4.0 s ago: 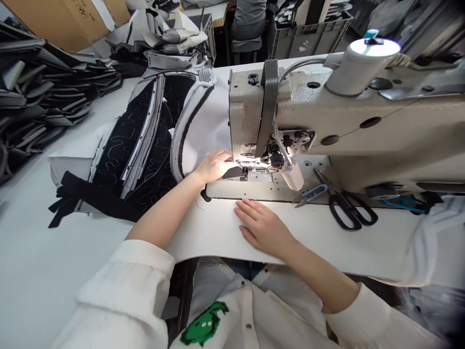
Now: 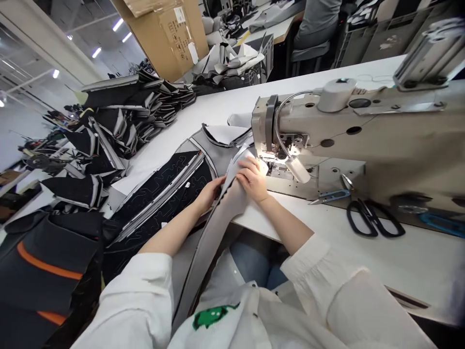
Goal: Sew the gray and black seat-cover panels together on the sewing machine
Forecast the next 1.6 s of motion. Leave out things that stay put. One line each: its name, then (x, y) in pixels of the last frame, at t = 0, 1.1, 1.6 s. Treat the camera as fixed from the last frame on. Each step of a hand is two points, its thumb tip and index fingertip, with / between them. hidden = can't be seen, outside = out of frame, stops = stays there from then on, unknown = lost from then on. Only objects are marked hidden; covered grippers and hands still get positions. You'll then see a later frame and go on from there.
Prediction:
left hand: (221, 177)/(231, 179) (203, 210)/(200, 216) (201, 209)/(200, 215)

